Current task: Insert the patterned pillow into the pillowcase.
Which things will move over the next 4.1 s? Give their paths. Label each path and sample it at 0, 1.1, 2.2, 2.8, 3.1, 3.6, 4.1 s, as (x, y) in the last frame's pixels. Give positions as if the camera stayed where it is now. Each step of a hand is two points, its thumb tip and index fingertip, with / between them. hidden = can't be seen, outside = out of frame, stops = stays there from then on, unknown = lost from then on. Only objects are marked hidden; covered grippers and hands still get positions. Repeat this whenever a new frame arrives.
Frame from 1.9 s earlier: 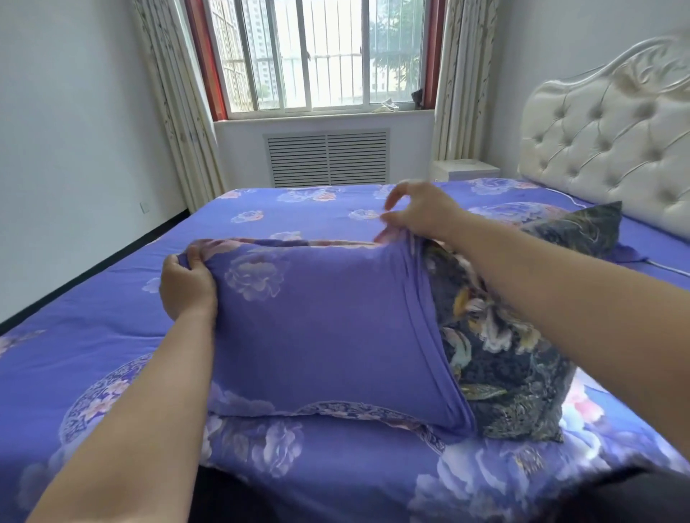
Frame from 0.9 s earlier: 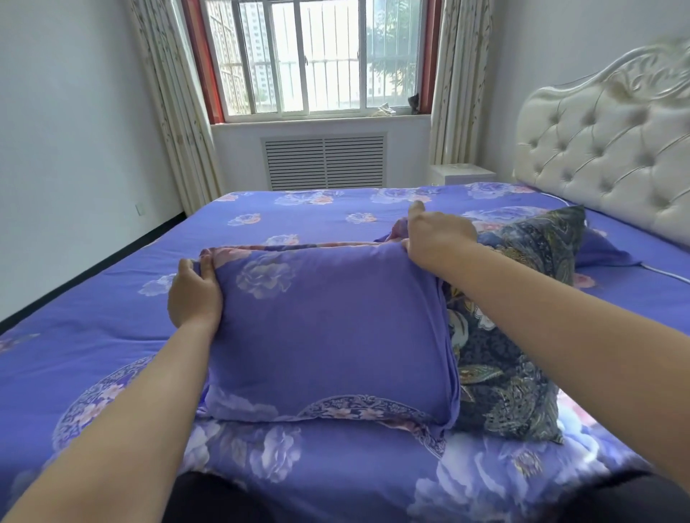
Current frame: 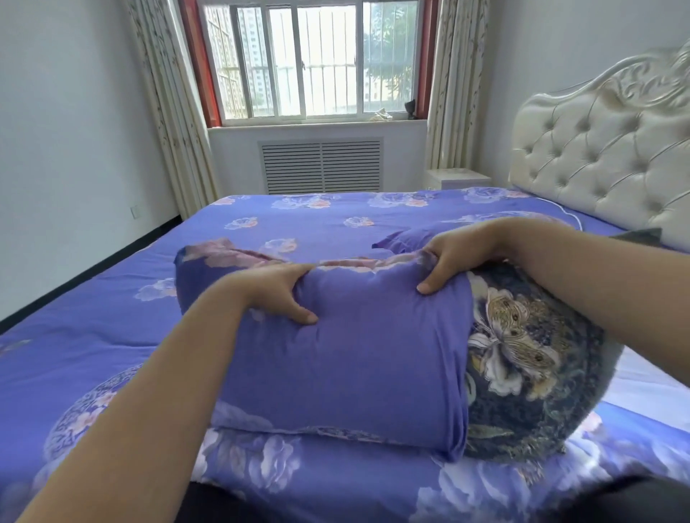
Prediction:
dark patterned pillow: (523, 350) (438, 372) (410, 389) (409, 401) (403, 390) (413, 399) (401, 378)
purple floral pillowcase: (340, 345) (368, 281) (368, 291) (362, 291) (379, 281) (378, 278) (375, 291)
left hand: (318, 313)/(315, 275) (376, 332)/(363, 352) (382, 323)/(360, 308) (394, 346)/(372, 345) (361, 342)/(365, 334) (384, 365)/(355, 368) (335, 343)/(337, 316)
right hand: (417, 295)/(424, 290) (420, 322)/(453, 293) (425, 311)/(418, 291) (418, 322)/(415, 314) (408, 332)/(417, 335) (415, 337)/(432, 340) (463, 311)/(449, 290)

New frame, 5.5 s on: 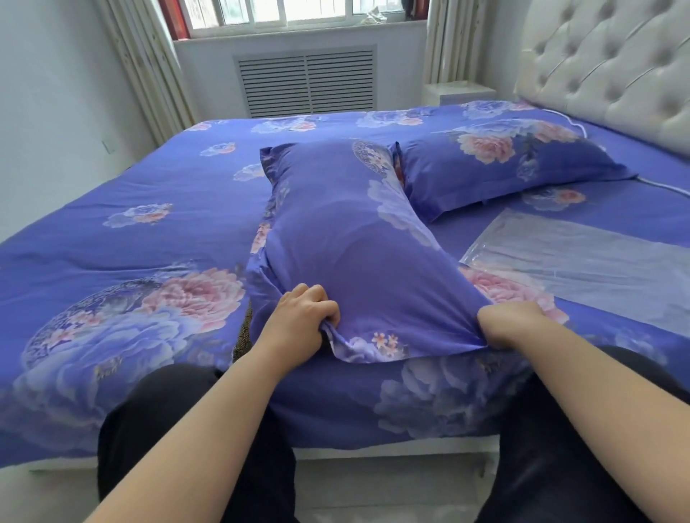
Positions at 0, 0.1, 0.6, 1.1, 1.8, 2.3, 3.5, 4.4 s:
dark patterned pillow: (244, 334) (242, 335) hidden hidden hidden hidden (238, 275) (336, 259)
purple floral pillowcase: (350, 250) (347, 248) (347, 246) (347, 251) (350, 241) (348, 250) (192, 172) (321, 176)
left hand: (313, 322)/(328, 327) (310, 322)/(327, 326) (261, 280)/(243, 280) (258, 302)/(252, 323) (304, 295)/(294, 263) (281, 341)/(260, 302) (206, 271)/(165, 242) (264, 312)/(287, 270)
right hand: (498, 329)/(490, 327) (485, 296)/(474, 295) (321, 302)/(326, 264) (318, 321)/(318, 278) (335, 274)/(326, 304) (397, 287)/(428, 272) (301, 280)/(319, 306) (381, 253)/(400, 249)

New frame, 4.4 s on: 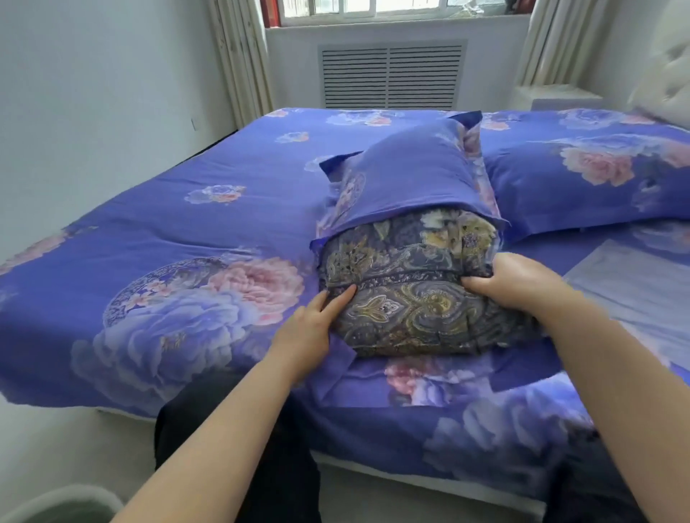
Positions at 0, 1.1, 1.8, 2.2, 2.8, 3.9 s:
dark patterned pillow: (410, 275) (415, 304) (414, 306) (406, 294) (408, 303) (428, 264)
purple floral pillowcase: (410, 183) (403, 205) (413, 191) (418, 197) (399, 207) (385, 201)
left hand: (326, 318)/(356, 279) (388, 234)/(364, 253) (374, 251)/(355, 252) (357, 240)/(339, 239) (345, 257)/(342, 253) (347, 274)/(355, 292)
right hand: (463, 278)/(485, 275) (387, 281)/(395, 255) (442, 219)/(447, 245) (445, 261)/(470, 234) (466, 272)/(499, 245) (405, 270)/(396, 248)

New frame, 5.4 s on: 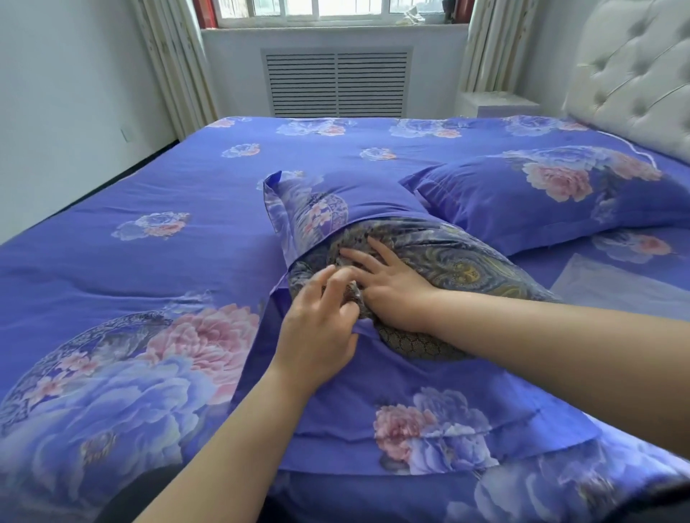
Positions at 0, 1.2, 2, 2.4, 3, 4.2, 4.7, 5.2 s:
dark patterned pillow: (426, 259) (429, 349) (425, 297) (408, 272) (384, 265) (396, 269) (415, 272) (436, 275)
purple floral pillowcase: (361, 205) (368, 256) (372, 238) (347, 214) (349, 205) (379, 327) (388, 302) (395, 313)
left hand: (346, 317)/(344, 319) (346, 344)/(341, 287) (461, 376)/(473, 295) (391, 310)/(427, 254) (421, 327)/(418, 310) (412, 323)/(392, 327) (368, 270)/(362, 255) (367, 292)/(377, 288)
right hand: (364, 300)/(358, 295) (353, 351)/(319, 341) (523, 296)/(479, 324) (434, 293)/(407, 296) (473, 299)/(436, 317) (434, 325)/(448, 309) (412, 289)/(444, 294) (476, 328)/(503, 335)

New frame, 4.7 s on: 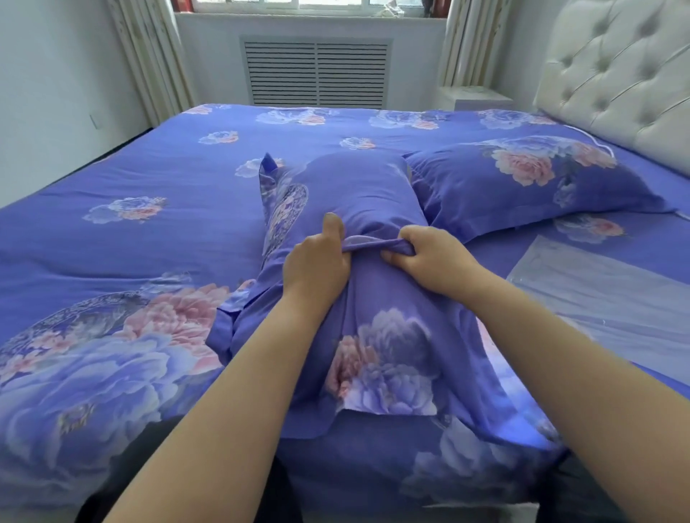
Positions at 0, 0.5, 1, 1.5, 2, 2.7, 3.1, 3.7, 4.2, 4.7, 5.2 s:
dark patterned pillow: (387, 240) (405, 243) (404, 252) (405, 271) (405, 257) (404, 258) (395, 264) (392, 250) (398, 259) stops
purple floral pillowcase: (361, 270) (368, 280) (361, 288) (365, 293) (366, 286) (371, 294) (362, 293) (354, 286) (361, 290) (369, 295) (381, 307)
left hand: (343, 241)/(336, 227) (341, 261)/(351, 258) (466, 340)/(445, 314) (442, 339)/(422, 357) (458, 319)/(437, 332) (463, 334)/(442, 336) (426, 297)/(419, 305) (425, 310)/(414, 318) (436, 330)/(429, 291) (413, 315)/(427, 286) (312, 263)/(300, 271)
right hand: (383, 257)/(412, 259) (441, 291)/(466, 298) (448, 369)/(442, 369) (517, 324)/(510, 319) (461, 398)/(475, 427) (504, 349)/(495, 361) (448, 378)/(438, 335) (425, 343)/(417, 329) (444, 410)/(487, 402) (440, 389)/(468, 389) (318, 384)/(326, 369)

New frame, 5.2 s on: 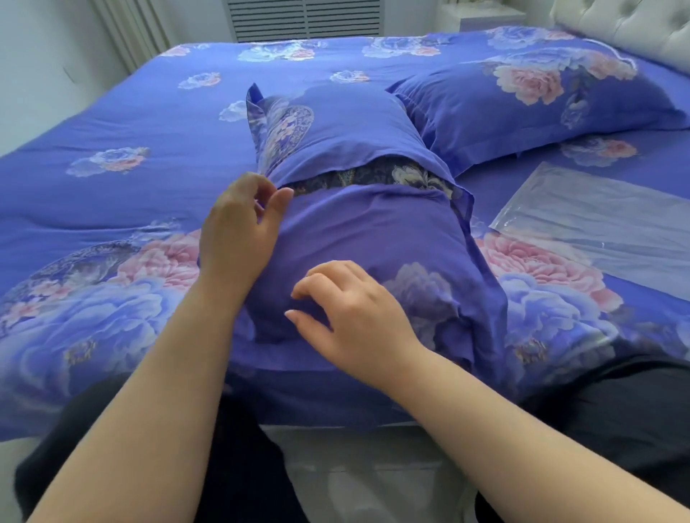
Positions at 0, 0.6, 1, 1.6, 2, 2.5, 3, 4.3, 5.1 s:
dark patterned pillow: (372, 175) (357, 174) (355, 185) (358, 181) (378, 178) (400, 175) (423, 172) hidden hidden
purple floral pillowcase: (356, 226) (339, 220) (346, 223) (352, 222) (338, 234) (337, 229) (346, 221) (370, 230) (373, 227)
left hand: (284, 187)/(274, 198) (245, 284)/(233, 261) (245, 242)/(240, 262) (282, 360)/(274, 298) (260, 337)/(259, 321) (234, 330)/(224, 328) (305, 213)/(290, 165) (304, 183)/(292, 192) (279, 186)/(278, 193)
right hand: (294, 304)/(303, 291) (256, 266)/(275, 273) (263, 231)/(279, 227) (266, 224)/(281, 214) (264, 196)/(282, 174) (281, 208)/(321, 193) (320, 180)/(327, 171) (397, 176)/(425, 181) (441, 166)/(443, 159)

